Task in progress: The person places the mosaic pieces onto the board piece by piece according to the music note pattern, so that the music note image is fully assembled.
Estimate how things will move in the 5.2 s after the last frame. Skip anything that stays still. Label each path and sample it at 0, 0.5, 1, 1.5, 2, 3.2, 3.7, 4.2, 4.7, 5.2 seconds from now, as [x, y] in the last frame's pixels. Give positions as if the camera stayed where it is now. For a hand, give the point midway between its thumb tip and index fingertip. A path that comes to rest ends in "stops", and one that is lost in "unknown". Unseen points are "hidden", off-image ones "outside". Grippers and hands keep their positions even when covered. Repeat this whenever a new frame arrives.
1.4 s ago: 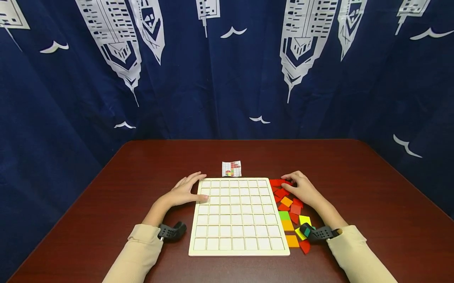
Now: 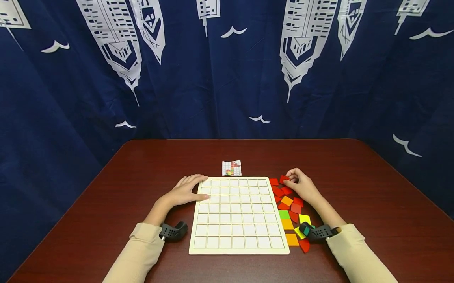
red square tile: [284, 180] [281, 173] [252, 170] [238, 177] [238, 180] stops
right hand: [290, 179] [286, 172] [258, 169] [242, 175] [242, 179] [243, 178] [259, 176] [289, 176] [296, 184] [293, 186]

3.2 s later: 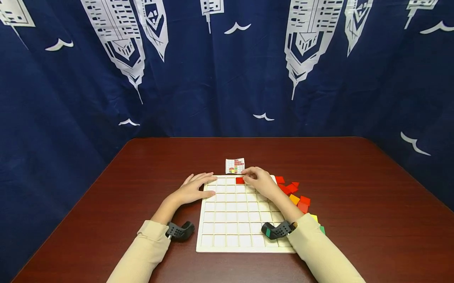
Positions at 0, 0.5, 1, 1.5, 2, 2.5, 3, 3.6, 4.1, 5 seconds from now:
red triangle tile: [295, 185] [295, 185] [295, 185] [295, 185] [295, 185] [296, 184] [297, 184] [297, 183] [277, 168] [249, 178]
right hand: [246, 177] [263, 175] [294, 175] [300, 183] [297, 185] [298, 185] [300, 185] [300, 182] [280, 165] [254, 177]

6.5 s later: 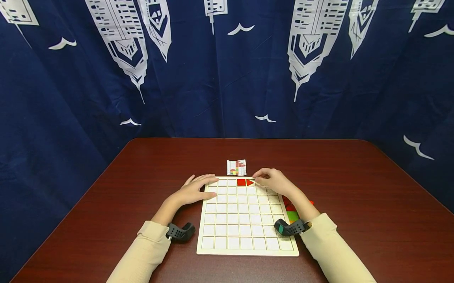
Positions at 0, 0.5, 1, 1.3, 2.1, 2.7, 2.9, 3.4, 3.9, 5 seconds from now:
red square tile: [282, 182] [282, 182] [281, 182] [281, 182] [281, 179] [270, 175] [262, 177] [248, 183] [243, 185] [242, 189]
right hand: [259, 180] [280, 176] [286, 182] [287, 182] [288, 179] [276, 174] [267, 177] [253, 182] [248, 185] [247, 189]

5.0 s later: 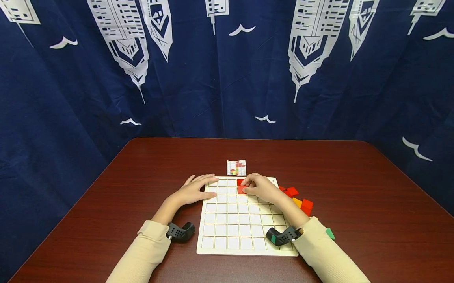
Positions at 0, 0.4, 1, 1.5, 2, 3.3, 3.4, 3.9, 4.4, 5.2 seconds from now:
red square tile: [292, 192] [292, 192] [292, 192] [292, 192] [292, 192] [294, 189] [295, 189] [290, 184] [268, 178] [251, 187]
right hand: [247, 189] [247, 190] [250, 185] [264, 180] [280, 183] [297, 191] [297, 190] [291, 182] [271, 175] [253, 185]

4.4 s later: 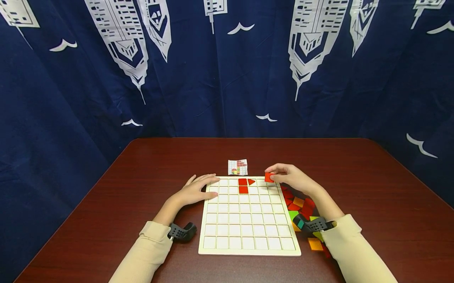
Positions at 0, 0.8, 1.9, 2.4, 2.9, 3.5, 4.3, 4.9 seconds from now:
red square tile: [270, 177] [252, 186] [253, 190] stops
right hand: [272, 175] [254, 185] [256, 188] [256, 188] [257, 188] [277, 182] [288, 189] [289, 190]

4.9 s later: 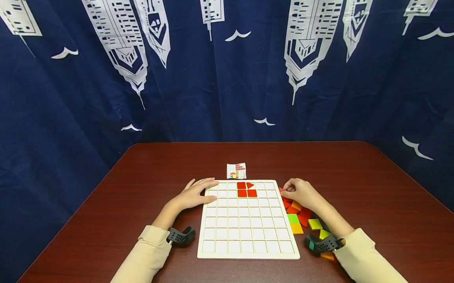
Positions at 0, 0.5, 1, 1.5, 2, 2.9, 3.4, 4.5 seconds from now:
red triangle tile: [282, 191] [280, 190] [273, 188] [262, 191] stops
right hand: [288, 193] [287, 190] [278, 188] [268, 191] [266, 193] [265, 193] [270, 190] [259, 191]

